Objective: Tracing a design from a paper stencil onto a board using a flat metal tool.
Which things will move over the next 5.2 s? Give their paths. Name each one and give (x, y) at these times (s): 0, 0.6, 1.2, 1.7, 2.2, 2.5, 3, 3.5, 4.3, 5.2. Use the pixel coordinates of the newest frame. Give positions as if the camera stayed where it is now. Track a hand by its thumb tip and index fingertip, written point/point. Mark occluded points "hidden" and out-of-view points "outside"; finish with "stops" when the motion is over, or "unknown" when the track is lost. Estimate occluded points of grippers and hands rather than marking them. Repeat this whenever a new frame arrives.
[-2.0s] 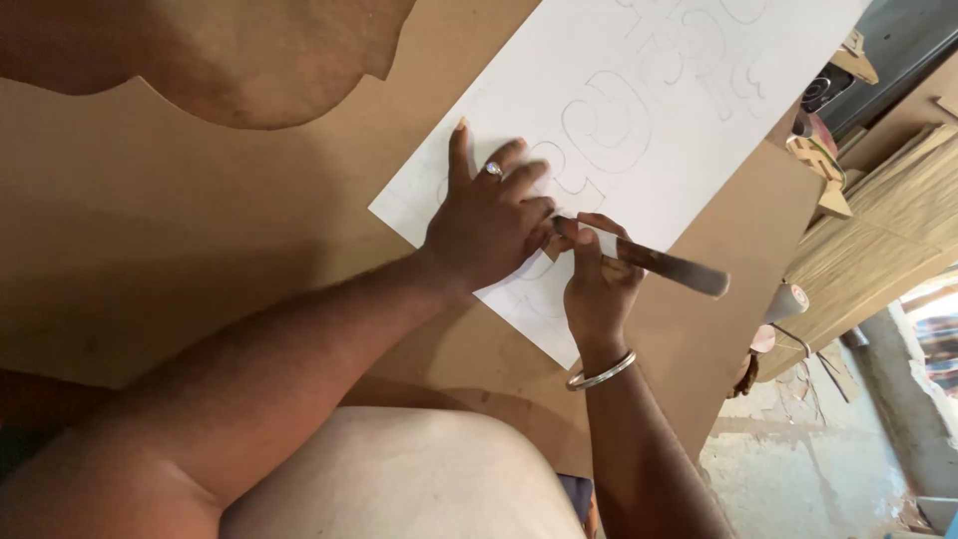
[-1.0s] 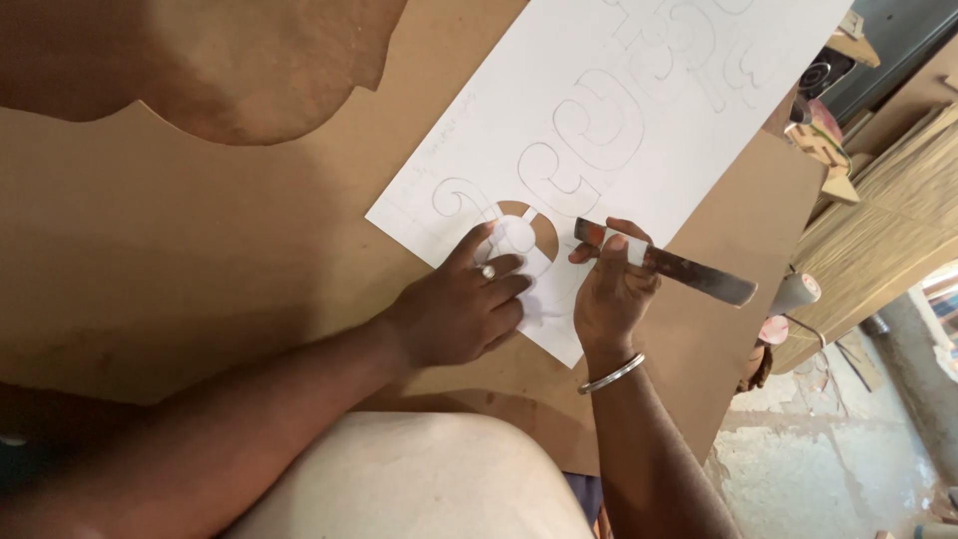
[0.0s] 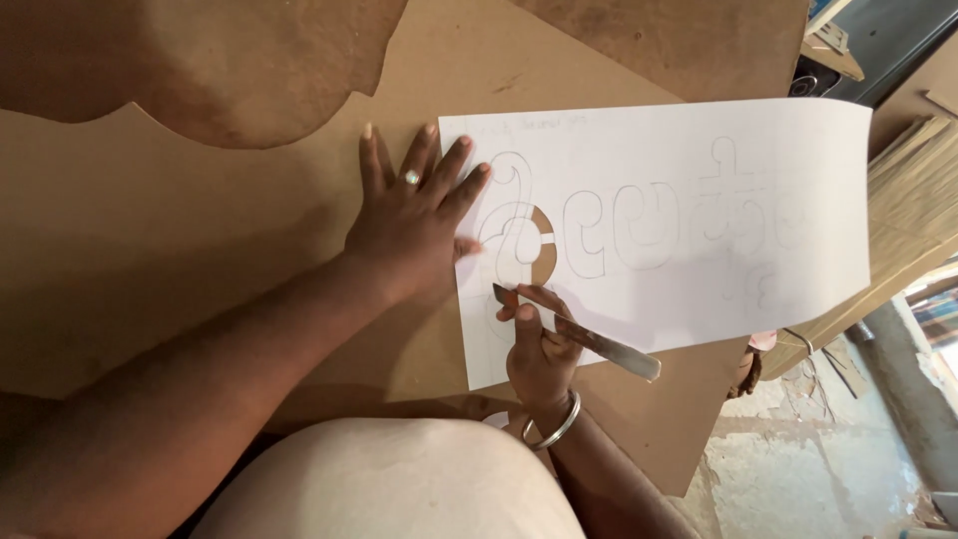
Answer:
flat metal blade tool with white tape: (578, 332) (622, 224) (615, 205) (614, 202) (616, 193) (616, 186) (613, 186) (609, 187) stops
white paper stencil sheet: (659, 232) (636, 209) stops
left hand: (479, 250)/(484, 166) (495, 267)/(488, 151) stops
right hand: (523, 309)/(521, 293) (565, 209)/(555, 214) (559, 197)/(549, 208) (561, 196)/(548, 207) (563, 193)/(553, 200) (562, 191)/(553, 199) (559, 195)/(550, 200) (556, 196)/(546, 206) (550, 200)/(545, 215) (544, 206)/(545, 215)

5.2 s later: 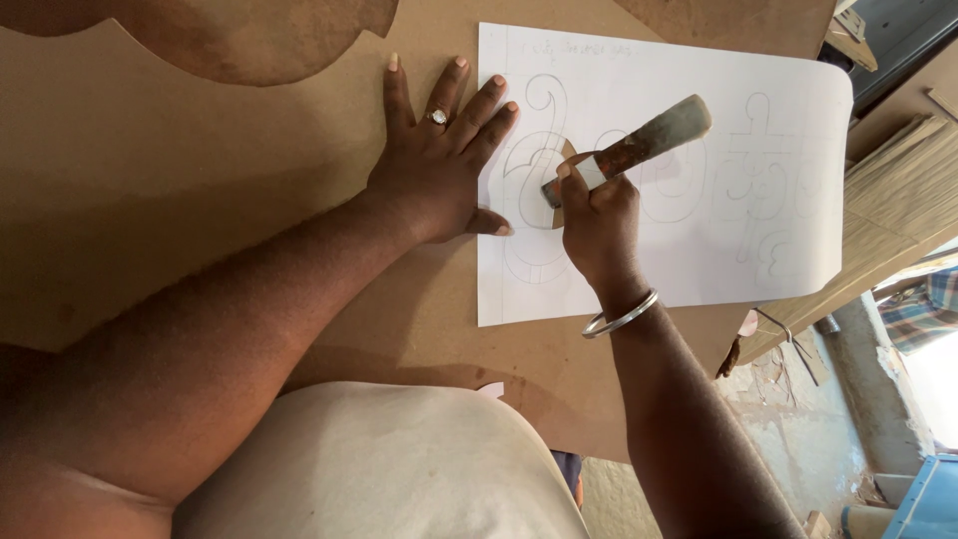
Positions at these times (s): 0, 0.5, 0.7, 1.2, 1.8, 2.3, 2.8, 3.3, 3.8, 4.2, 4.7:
flat metal blade tool with white tape: (627, 151) (621, 148) (618, 146) (606, 140) (595, 139) (645, 159) (631, 169) (629, 169) (627, 161) stops
right hand: (563, 167)/(563, 178) (562, 171)/(561, 178) (561, 177)/(562, 188) (559, 177)/(559, 176) (554, 178)/(556, 180) (580, 155)/(572, 161) (570, 159)/(556, 167) (570, 158)/(558, 166) (567, 157)/(552, 177) stops

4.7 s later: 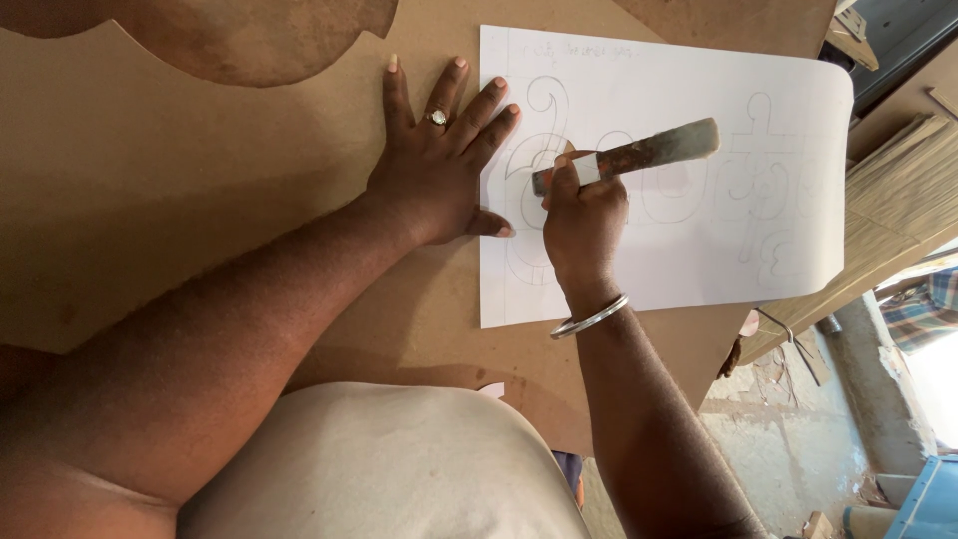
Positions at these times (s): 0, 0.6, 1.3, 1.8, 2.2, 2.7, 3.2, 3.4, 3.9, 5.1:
flat metal blade tool with white tape: (626, 157) (621, 159) (618, 160) (616, 159) (615, 159) (613, 160) (610, 160) (608, 160) (606, 162) (597, 168)
right hand: (564, 162)/(551, 171) (559, 163)/(548, 185) (554, 168)/(547, 192) (552, 172)/(546, 191) (551, 170)/(543, 195) (548, 173)/(544, 196) (547, 176)/(542, 191) (544, 178)/(542, 189) (544, 185)/(543, 195) (539, 196)/(539, 199)

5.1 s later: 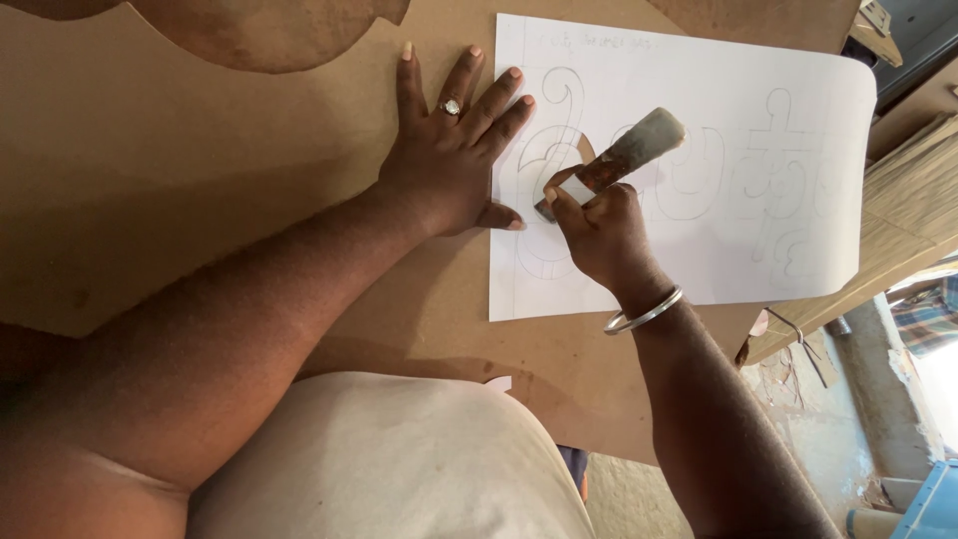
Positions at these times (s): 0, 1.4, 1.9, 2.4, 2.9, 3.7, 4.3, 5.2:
flat metal blade tool with white tape: (611, 165) (639, 232) (629, 215) (625, 189) (624, 176) (619, 170) (615, 171) (610, 172)
white paper stencil sheet: (678, 169) (651, 243) (632, 247) stops
left hand: (520, 230)/(525, 100) (532, 155)/(551, 83) (520, 156)/(530, 109) stops
right hand: (551, 192)/(550, 195) (583, 202)/(578, 193) (567, 192)/(564, 187) (564, 177)/(549, 210) (559, 174)/(552, 209) (554, 177)/(552, 180) (551, 178)/(547, 184) (548, 188)/(547, 193)

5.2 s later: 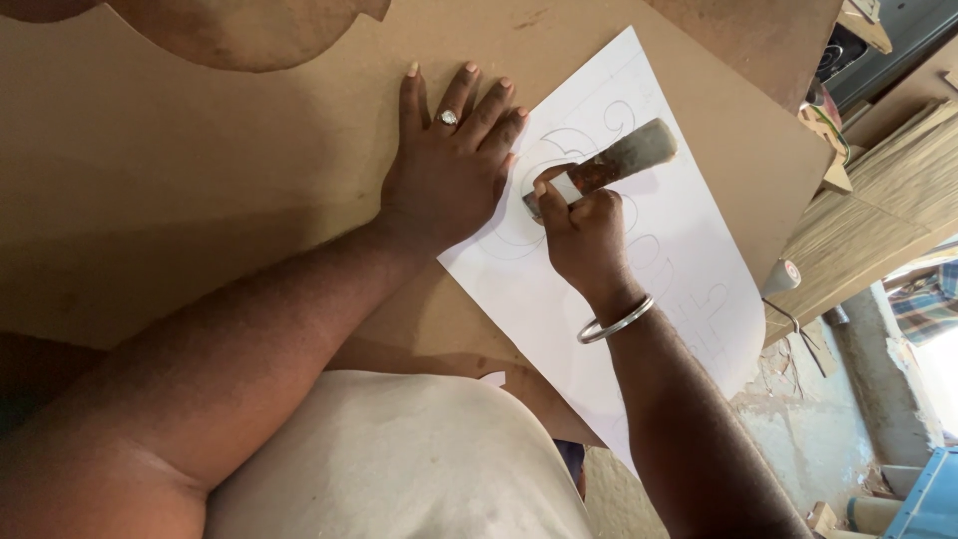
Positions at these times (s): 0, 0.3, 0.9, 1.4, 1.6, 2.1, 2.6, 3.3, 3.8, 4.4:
flat metal blade tool with white tape: (602, 169) (600, 170) (597, 174) (598, 176) (605, 177) (622, 174) (615, 162) (601, 143) (594, 142) (607, 156)
right hand: (540, 187)/(539, 191) (541, 192)/(540, 195) (542, 194)/(543, 206) (541, 199)/(547, 207) (548, 201)/(552, 211) (556, 174)/(547, 184) (550, 172)/(545, 184) (541, 178)/(543, 178) (535, 179)/(537, 182) (545, 184)/(546, 196)

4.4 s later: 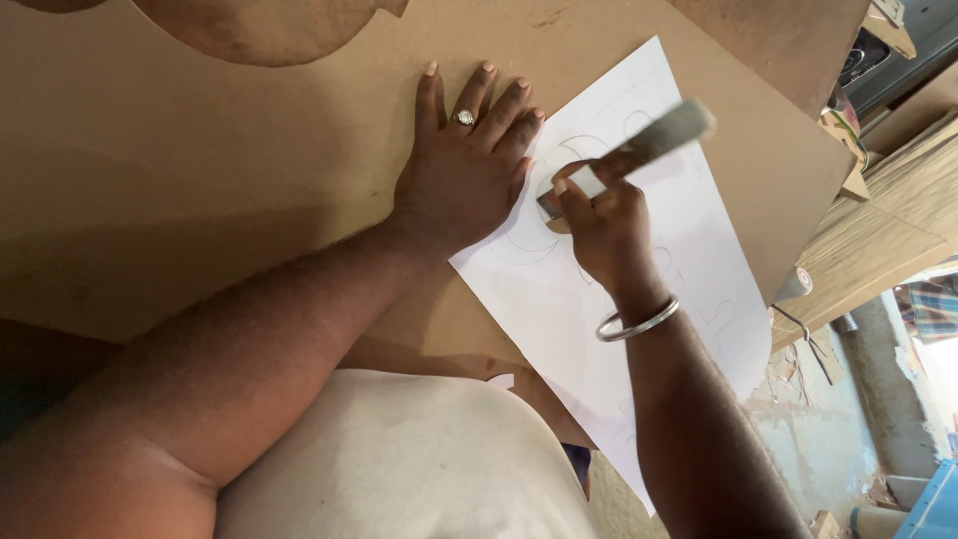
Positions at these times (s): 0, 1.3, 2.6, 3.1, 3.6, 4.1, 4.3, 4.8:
flat metal blade tool with white tape: (624, 160) (635, 173) (611, 169) (617, 174) (668, 212) (662, 193) (667, 188) (668, 204)
left hand: (529, 163)/(534, 109) (531, 166)/(533, 111) (527, 167)/(532, 110) (527, 166)/(532, 110) (525, 165)/(531, 108) (525, 167)/(529, 110) (524, 172)/(527, 112) (533, 193)/(533, 135)
right hand: (560, 186)/(560, 199) (569, 181)/(568, 182) (553, 196)/(552, 196) (559, 203)/(566, 213) (603, 194)/(598, 188) (595, 187)/(591, 188) (598, 184)/(590, 186) (604, 192)/(599, 188)

